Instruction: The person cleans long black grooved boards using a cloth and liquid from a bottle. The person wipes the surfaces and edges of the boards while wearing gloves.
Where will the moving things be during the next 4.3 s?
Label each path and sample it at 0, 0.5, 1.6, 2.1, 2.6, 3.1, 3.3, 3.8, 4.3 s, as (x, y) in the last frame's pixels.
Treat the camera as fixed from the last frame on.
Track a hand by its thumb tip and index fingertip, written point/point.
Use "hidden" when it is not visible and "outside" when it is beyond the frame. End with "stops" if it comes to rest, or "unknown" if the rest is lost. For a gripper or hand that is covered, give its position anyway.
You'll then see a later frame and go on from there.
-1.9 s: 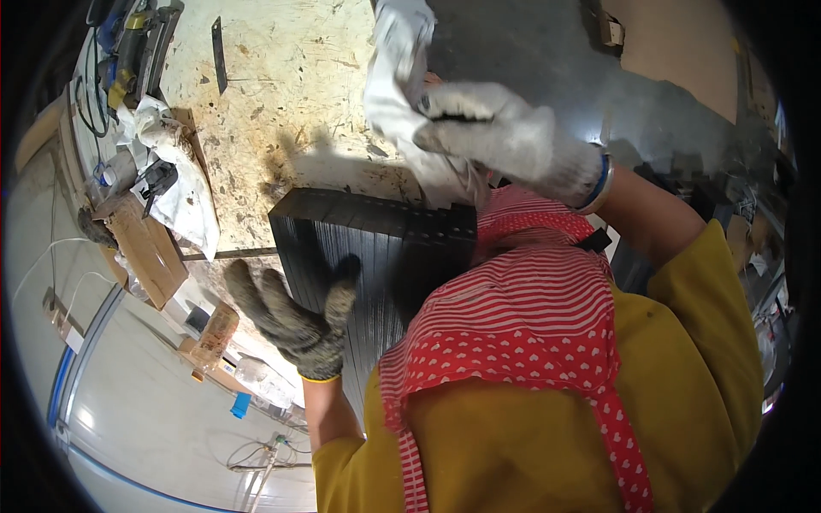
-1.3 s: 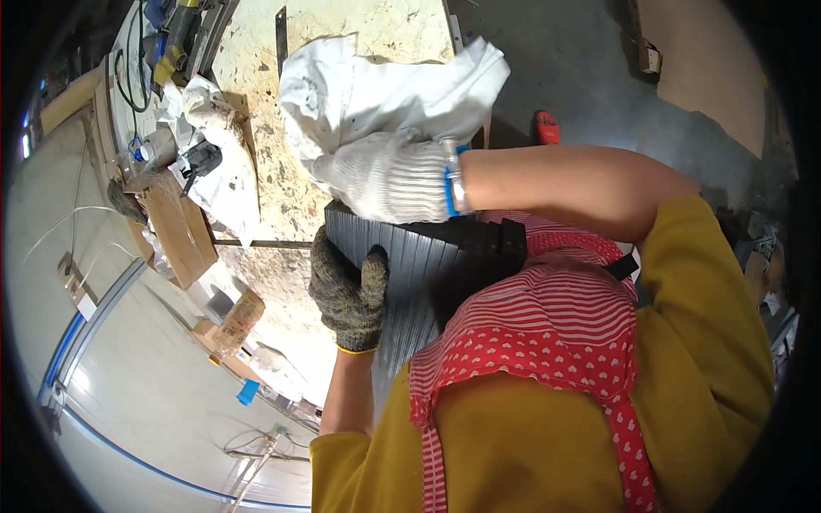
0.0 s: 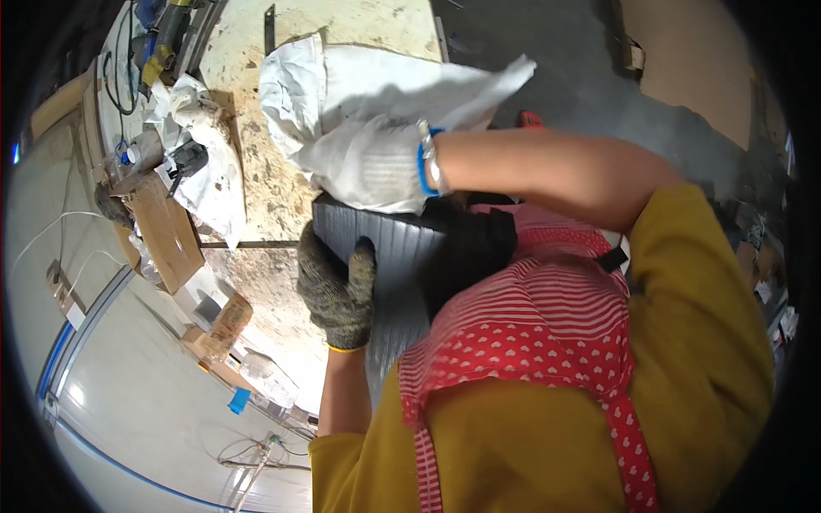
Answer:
white wiping cloth: (366, 96) (502, 157) (526, 96) (473, 203) (472, 170) (509, 185) (497, 167) (493, 163) (508, 197)
stack of long black boards: (400, 282) (385, 315) (394, 347) (384, 343) (383, 340) stops
left hand: (364, 247)/(313, 226) (431, 308)/(394, 302) (463, 305)/(413, 300) (466, 300)/(423, 288) (465, 298)/(424, 286) (464, 301)/(427, 289) (464, 301)/(425, 287) (463, 299)/(426, 284) (464, 297)/(428, 282)
right hand: (345, 168)/(345, 186) (481, 140)/(483, 137) (516, 155)/(512, 135) (484, 246)/(486, 228) (483, 211)/(481, 193) (480, 235)/(481, 201) (470, 225)/(467, 195) (491, 159)/(500, 135) (486, 181)/(497, 141)

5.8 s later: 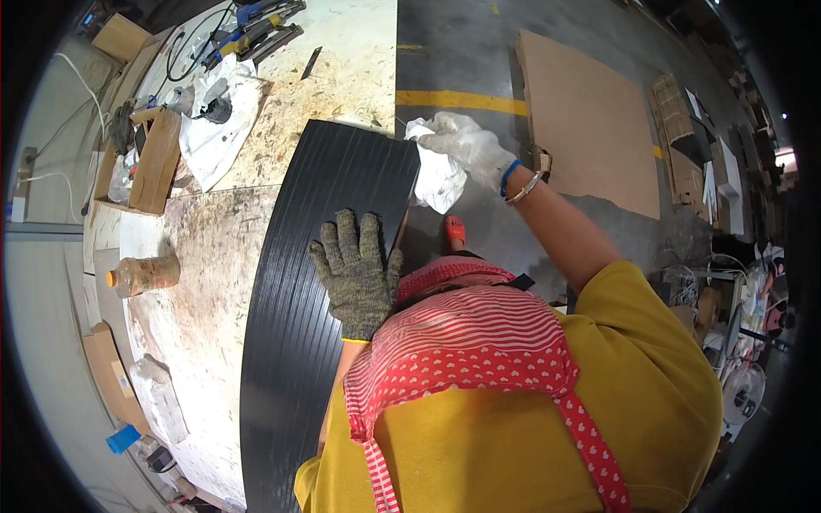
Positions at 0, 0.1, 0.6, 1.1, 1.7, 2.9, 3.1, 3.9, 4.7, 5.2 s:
white wiping cloth: (435, 169) (437, 154) (424, 148) (428, 114) (368, 171) (398, 167) (457, 93) (415, 224) (323, 275) (334, 279)
stack of long black boards: (303, 290) (303, 290) (303, 290) (303, 293) (292, 305) (301, 294) (309, 293) (316, 325) stops
left hand: (392, 251)/(366, 216) (392, 251)/(365, 215) (392, 251)/(363, 214) (391, 252)/(363, 217) (383, 290)/(333, 260) (384, 286)/(334, 257) (387, 285)/(337, 255) (371, 215)/(369, 208) (248, 240)/(268, 215) (162, 280)/(144, 302)
right hand: (421, 138)/(423, 131) (429, 131)/(430, 124) (417, 133)/(420, 131) (398, 190)/(385, 175) (365, 229)/(353, 212) (372, 223)/(370, 208) (446, 106)/(450, 114) (481, 151)/(471, 141) (351, 299)/(320, 267) (359, 296)/(338, 267)

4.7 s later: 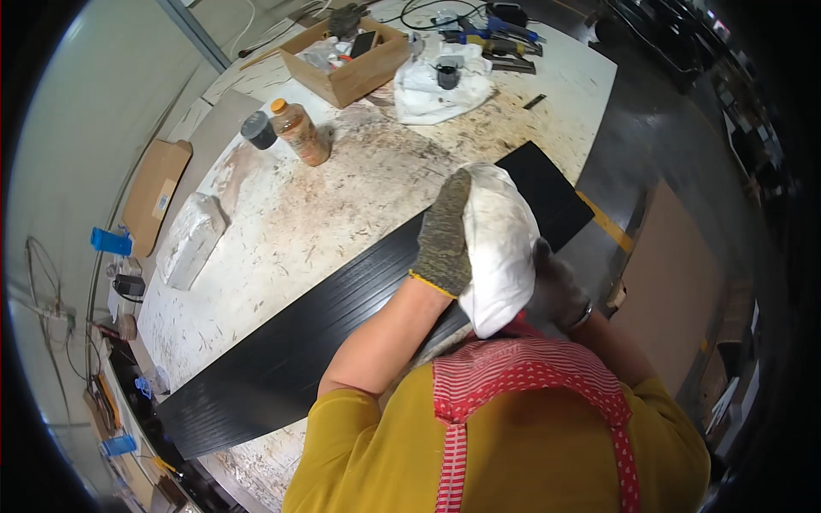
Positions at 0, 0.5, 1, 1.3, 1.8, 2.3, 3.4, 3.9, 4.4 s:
white wiping cloth: (498, 244) (477, 258) (510, 247) (516, 225) (521, 232) (545, 251) (566, 253) (573, 225) (574, 206)
plastic bottle with orange cap: (300, 133) (300, 133) (277, 129) (420, 170) (467, 191) (514, 218) (522, 215) (521, 195) (305, 137)
left hand: (457, 177)/(486, 174) (296, 155)/(255, 158) (299, 131)/(269, 121) (392, 188)/(389, 141) (426, 193)/(441, 161) (473, 209)/(493, 182) (486, 199)/(509, 180) (496, 225)/(490, 178) (331, 154)/(308, 135)
right hand: (517, 271)/(488, 239) (494, 282)/(480, 254) (532, 265)/(509, 233) (543, 216)/(513, 206) (539, 242)/(526, 224) (546, 268)/(547, 237) (582, 263)/(580, 239) (570, 244)/(584, 206) (568, 239)/(591, 209)

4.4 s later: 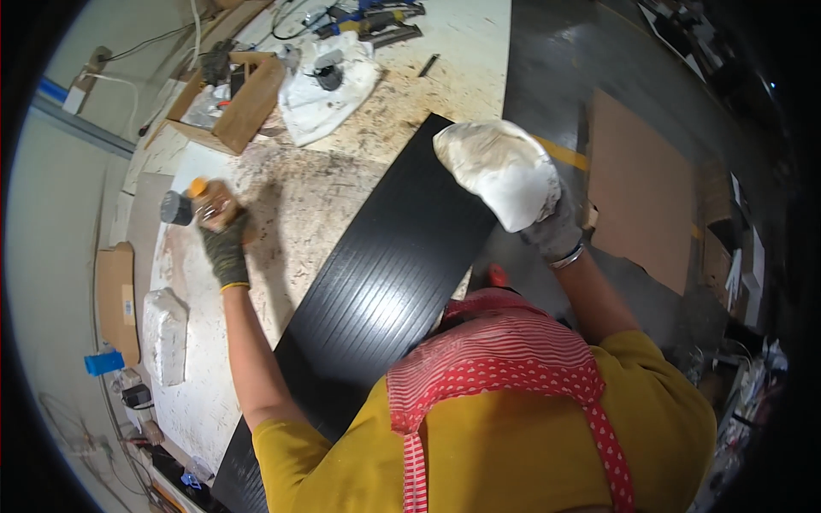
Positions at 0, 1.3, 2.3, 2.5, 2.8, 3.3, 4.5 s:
white wiping cloth: (503, 169) (516, 171) (493, 194) (549, 159) (451, 160) (441, 176) (356, 302)
stack of long black boards: (369, 301) (374, 289) (376, 280) (380, 275) (373, 282) (366, 286) (364, 308)
plastic bottle with orange cap: (214, 205) (215, 243) stops
left hand: (245, 209)/(217, 199) (439, 312)/(422, 275) (435, 313)/(419, 281) (435, 308)/(417, 277) (437, 316)/(415, 282) (439, 314)/(417, 279) (314, 324)/(286, 312)
right hand: (507, 206)/(523, 166) (525, 198)/(507, 188) (496, 194)/(497, 186) (527, 149)/(524, 145) (457, 163)/(462, 167) (449, 191)/(451, 187) (378, 279)/(381, 275)

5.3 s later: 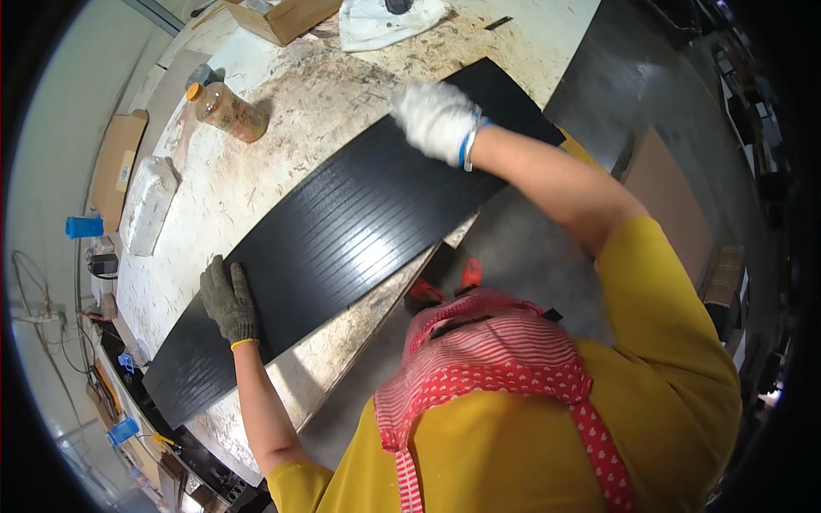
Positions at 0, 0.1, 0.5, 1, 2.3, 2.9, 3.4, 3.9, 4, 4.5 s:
white wiping cloth: (410, 109) (411, 104) (502, 104) (518, 142) (470, 119) (379, 142) (407, 212) (391, 225) (439, 195) (357, 255)
stack of long black boards: (346, 237) (350, 236) (351, 219) (340, 233) (326, 253) (338, 282) (349, 278) (320, 290) (314, 293) (300, 317)
left hand: (235, 267)/(217, 259) (236, 265)/(218, 256) (239, 260)/(222, 248) (238, 263)/(222, 251) (178, 327)/(175, 318) (187, 370)/(182, 357) (194, 389)/(189, 379) (205, 361)/(200, 350) (203, 366)/(195, 355) (202, 376)/(190, 365)
right hand: (409, 120)/(407, 113) (413, 127)/(412, 117) (469, 135)/(469, 131) (498, 155)/(508, 153) (437, 108)/(450, 108) (354, 146)/(369, 147) (399, 230)/(409, 229) (394, 239)/(399, 233) (415, 209)/(420, 206) (350, 271)/(363, 269)

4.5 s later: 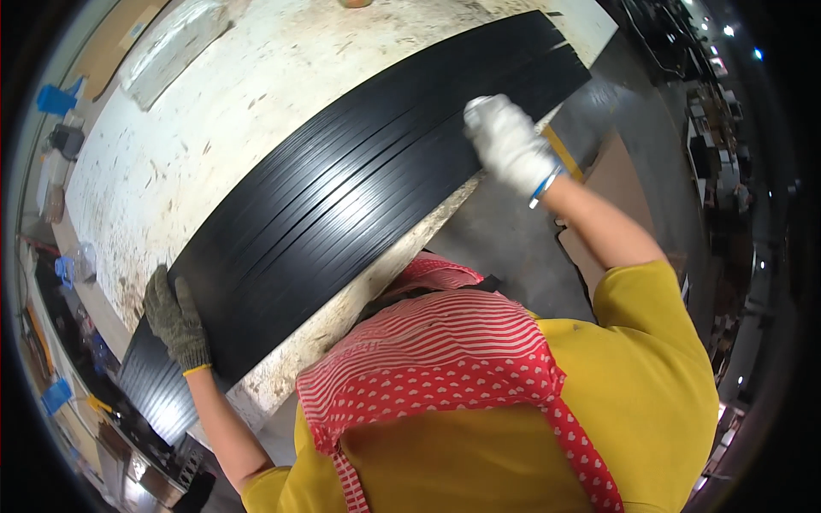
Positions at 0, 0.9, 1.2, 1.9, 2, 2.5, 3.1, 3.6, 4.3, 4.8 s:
white wiping cloth: (478, 115) (476, 51) (298, 160) (188, 291) (201, 242) (155, 330) (136, 363) (129, 371) (171, 405) (128, 374)
stack of long black boards: (336, 205) (334, 203) (290, 231) (248, 282) (254, 276) (217, 318) (204, 327) (219, 312) (217, 292) (211, 305)
left hand: (178, 281)/(160, 267) (170, 316)/(145, 301) (176, 313)/(152, 300) (123, 371)/(111, 363) (130, 368)/(120, 356) (127, 366)/(125, 351) (132, 356)/(125, 340) (138, 351)/(123, 335) (139, 352)/(129, 337) (139, 372)/(126, 358)
right hand: (467, 130)/(474, 133) (445, 43)/(451, 47) (308, 173)/(306, 170) (198, 300)/(201, 295) (202, 262)/(207, 255) (159, 336)/(161, 333) (138, 368)/(136, 361) (139, 376)/(136, 366) (184, 414)/(175, 408) (137, 379)/(138, 369)

